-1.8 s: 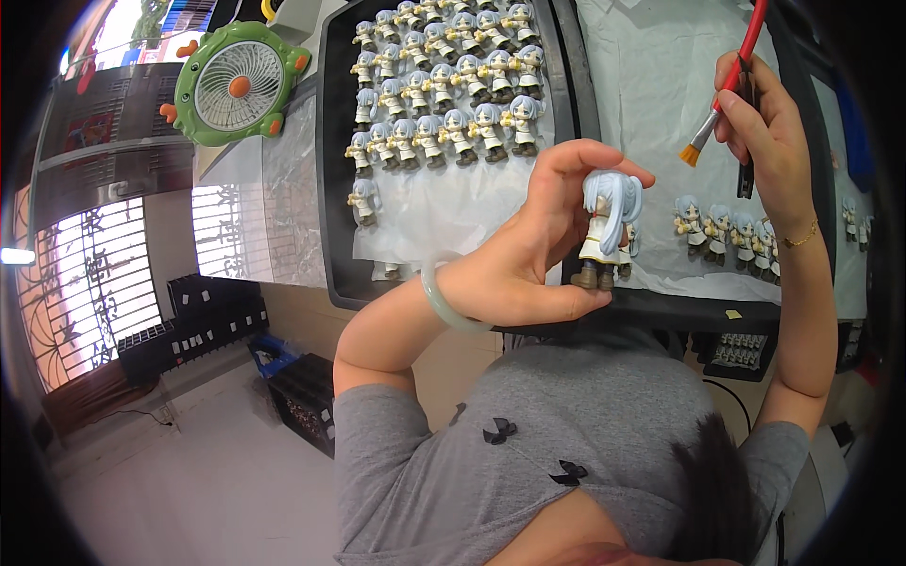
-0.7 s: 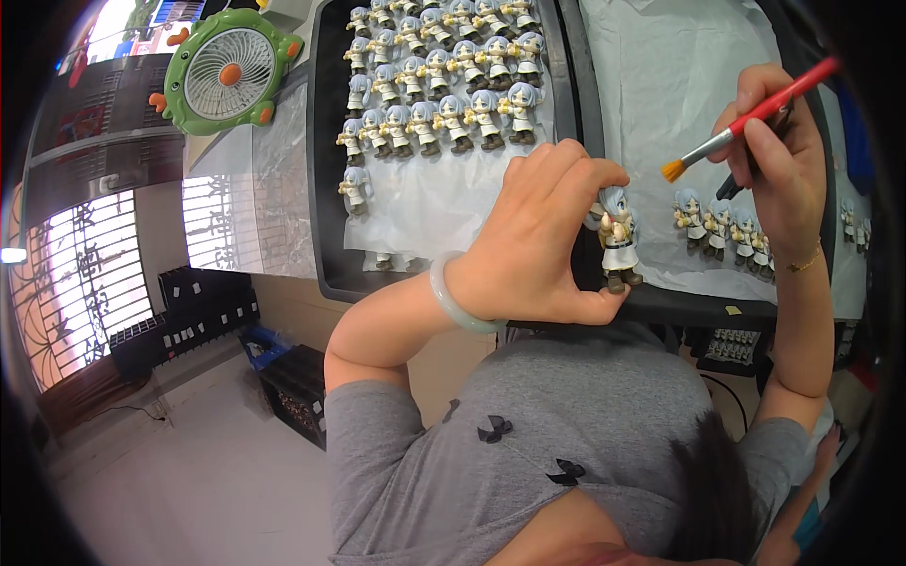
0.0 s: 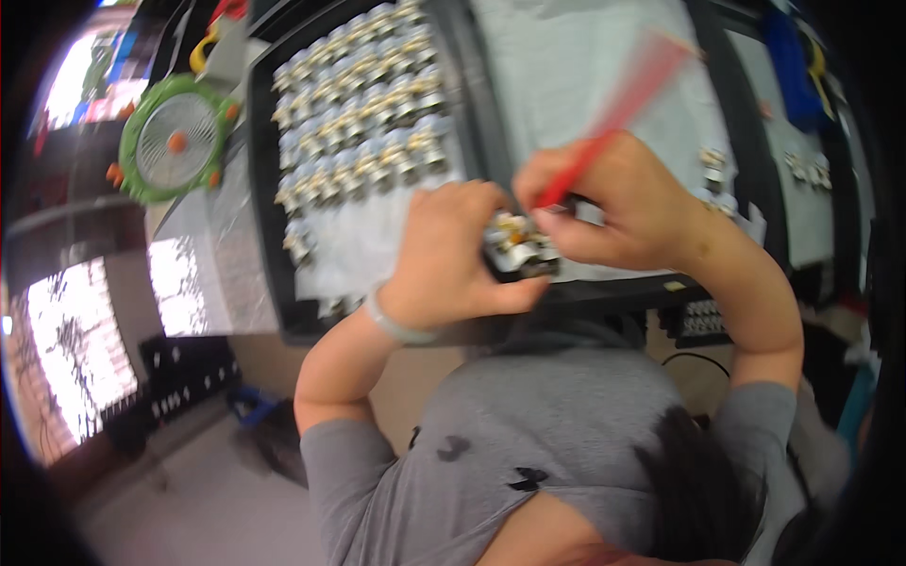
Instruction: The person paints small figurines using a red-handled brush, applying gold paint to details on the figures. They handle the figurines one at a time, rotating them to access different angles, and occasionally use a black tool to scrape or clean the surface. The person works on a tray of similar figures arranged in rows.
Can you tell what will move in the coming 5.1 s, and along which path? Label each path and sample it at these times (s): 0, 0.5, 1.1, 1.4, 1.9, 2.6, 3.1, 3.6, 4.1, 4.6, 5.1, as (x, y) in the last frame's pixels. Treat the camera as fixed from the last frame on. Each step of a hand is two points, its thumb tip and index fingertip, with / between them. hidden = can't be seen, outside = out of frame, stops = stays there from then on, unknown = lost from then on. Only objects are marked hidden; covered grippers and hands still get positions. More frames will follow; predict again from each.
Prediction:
red-handled paintbrush: (597, 144) (556, 32) (560, 86) (560, 86) (560, 86) (560, 86) (560, 86) (560, 86) (560, 86) (567, 83) (644, 8)
black utility knife: (583, 211) (577, 72) (626, 107) (644, 171) (638, 291) (642, 309) (643, 302) (653, 90) (589, 103) (590, 100) (637, 18)
blue-haired figurine: (521, 246) (273, 232) (470, 217) (504, 242) (522, 295) (524, 306) (525, 311) (416, 232) (328, 232) (321, 228) (312, 233)
blue-haired figurine: (550, 243) (550, 243) (550, 243) (550, 243) (550, 243) (550, 243) (550, 243) (550, 243) (550, 243) (550, 243) (523, 234)
left hand: (527, 283)/(500, 217) (289, 259)/(251, 201) (491, 272)/(454, 161) (501, 315)/(510, 211) (509, 352)/(515, 259) (514, 356)/(514, 276) (510, 361)/(517, 278) (398, 312)/(429, 196) (330, 257)/(316, 212) (316, 253)/(304, 205) (558, 226)/(555, 215)
right hand: (561, 204)/(551, 193) (576, 86)/(573, 84) (611, 83)/(584, 60) (630, 115)/(573, 68) (548, 338)/(555, 281) (540, 322)/(547, 294) (540, 321)/(548, 292) (631, 83)/(606, 88) (592, 112)/(605, 107) (595, 108)/(607, 108) (617, 30)/(614, 26)

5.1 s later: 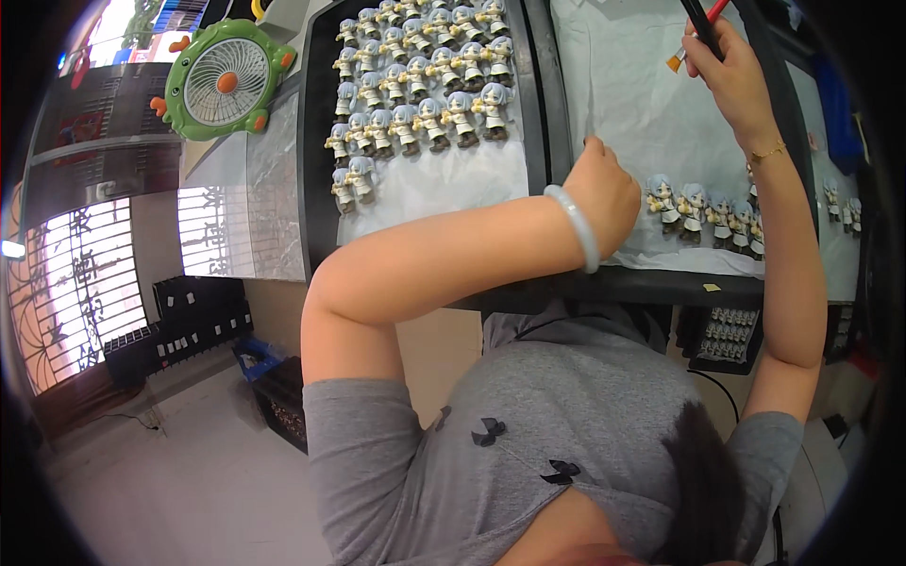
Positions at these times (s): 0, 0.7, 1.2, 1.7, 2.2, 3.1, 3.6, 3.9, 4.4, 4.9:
red-handled paintbrush: (711, 18) (706, 17) (680, 15) (643, 20) outside outside (634, 116) (653, 41) (662, 58) (674, 59)
black utility knife: (702, 28) (737, 62) (736, 61) (781, 112) (803, 133) (786, 154) (747, 269) (766, 140) (757, 119) (767, 131)
blue-haired figurine: (582, 208) (522, 165) (531, 174) (553, 200) (551, 204) (558, 201) (563, 216) (520, 161) (391, 175) (380, 180)
left hand: (604, 211)/(604, 200) (516, 249)/(533, 86) (520, 257)/(531, 99) (543, 250)/(563, 147) (548, 268)/(551, 134) (554, 244)/(556, 151) (564, 258)/(545, 183) (519, 217)/(501, 130) (389, 204)/(385, 150) (376, 208)/(380, 160)
right hand: (683, 36)/(680, 32) (687, 65)/(669, 63) (688, 63)/(679, 59) (722, 80)/(687, 95) (749, 92)/(711, 124) (715, 121)/(674, 132) (639, 247)/(642, 214) (683, 105)/(682, 137) (692, 89)/(680, 116) (697, 89)/(683, 114)

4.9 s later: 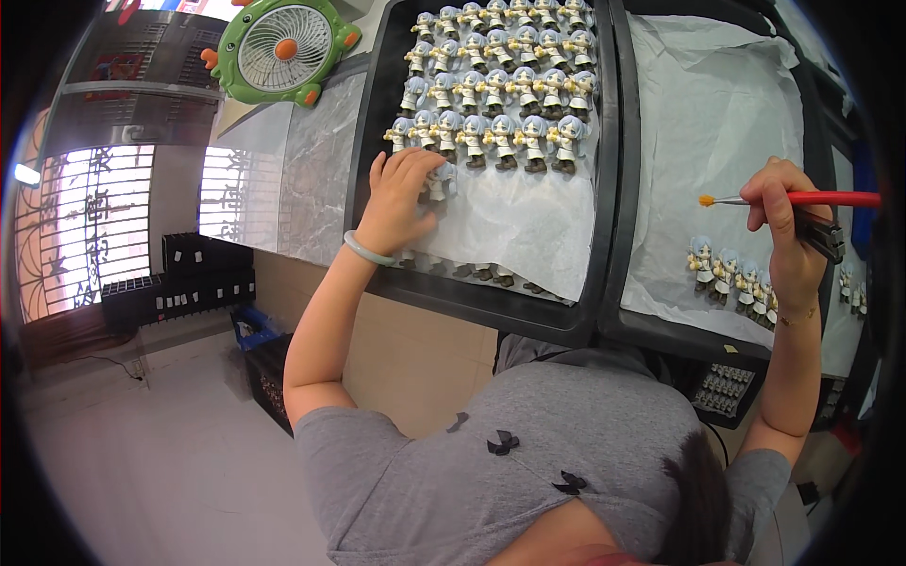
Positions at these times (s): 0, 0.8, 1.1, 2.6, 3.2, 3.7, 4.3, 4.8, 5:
red-handled paintbrush: (790, 198) (807, 140) (812, 146) (760, 277) (785, 202) (759, 221) (751, 219) (746, 239) (744, 267)
black utility knife: (814, 233) (822, 152) (829, 159) (776, 329) (822, 237) (807, 256) (802, 250) (802, 264) (735, 326)
blue-haired figurine: (701, 263) (685, 266) (669, 252) (629, 244) (611, 255) (607, 265) (616, 270) stops
left hand: (426, 210)/(441, 163) (671, 251)/(685, 237) (654, 288)/(695, 215) (609, 308)/(643, 195) (611, 294)/(641, 214) (607, 303)/(629, 225) (607, 309)/(617, 234) (614, 290)/(616, 222) (610, 288)/(614, 218)
right hand: (769, 184)/(750, 198) (789, 122)/(762, 134) (795, 128)/(769, 141) (719, 294)/(703, 264) (771, 195)/(737, 207) (759, 219)/(724, 219) (754, 212)/(722, 217) (748, 249)/(715, 250) (685, 297)/(690, 286)

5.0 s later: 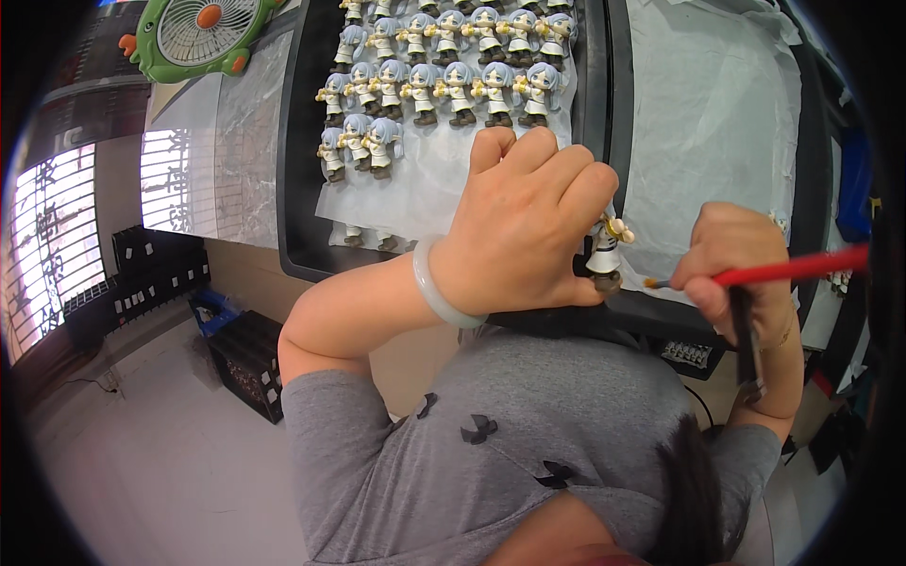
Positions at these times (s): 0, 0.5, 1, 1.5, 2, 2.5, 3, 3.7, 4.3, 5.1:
red-handled paintbrush: (762, 273) (753, 245) (798, 194) (805, 192) (818, 185) (793, 114) (807, 150) (806, 161) (810, 193) (810, 176)
black utility knife: (746, 340) (770, 304) (834, 241) (835, 235) (861, 227) (820, 165) (838, 175) (838, 194) (850, 236) (837, 211)
blue-haired figurine: (606, 249) (610, 239) (420, 153) (420, 156) (420, 147) stops
blue-haired figurine: (710, 254) (710, 254) (710, 254) (710, 254) (710, 254) (700, 256) (624, 165) (637, 211) (631, 222) (581, 102)
left hand: (592, 269)/(602, 191) (608, 284)/(627, 185) (421, 180)/(418, 110) (418, 184)/(422, 126) (421, 180)/(435, 108) (708, 234)/(709, 206) (603, 163)/(627, 86) (604, 296)/(656, 108) (592, 253)/(642, 155) (560, 166)/(566, 54)
right hand: (695, 305)/(694, 281) (737, 234)/(717, 232) (796, 177)/(763, 181) (797, 181)/(764, 179) (829, 174)/(789, 166) (834, 111)/(804, 109) (810, 136)/(774, 129) (810, 144)/(773, 140) (827, 189)/(782, 168) (797, 162)/(759, 156)

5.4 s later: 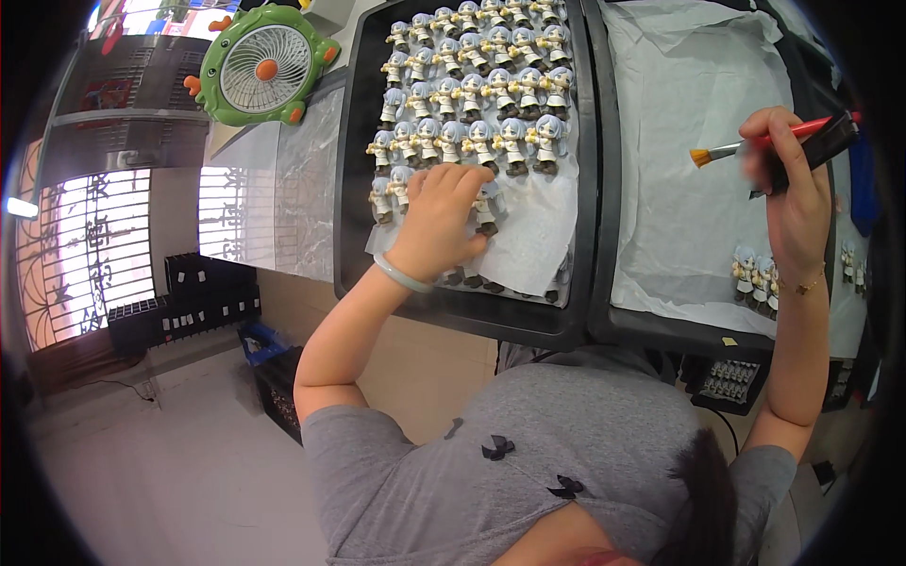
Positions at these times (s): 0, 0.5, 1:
red-handled paintbrush: (779, 137) (790, 104) (787, 99)
black utility knife: (810, 153) (825, 163) (817, 129)
blue-haired figurine: (483, 207) (510, 203) (549, 199)
blue-haired figurine: (745, 275) (745, 275) (726, 257)
left hand: (478, 232)/(489, 178) (558, 223)/(611, 173) (724, 250)/(732, 227)

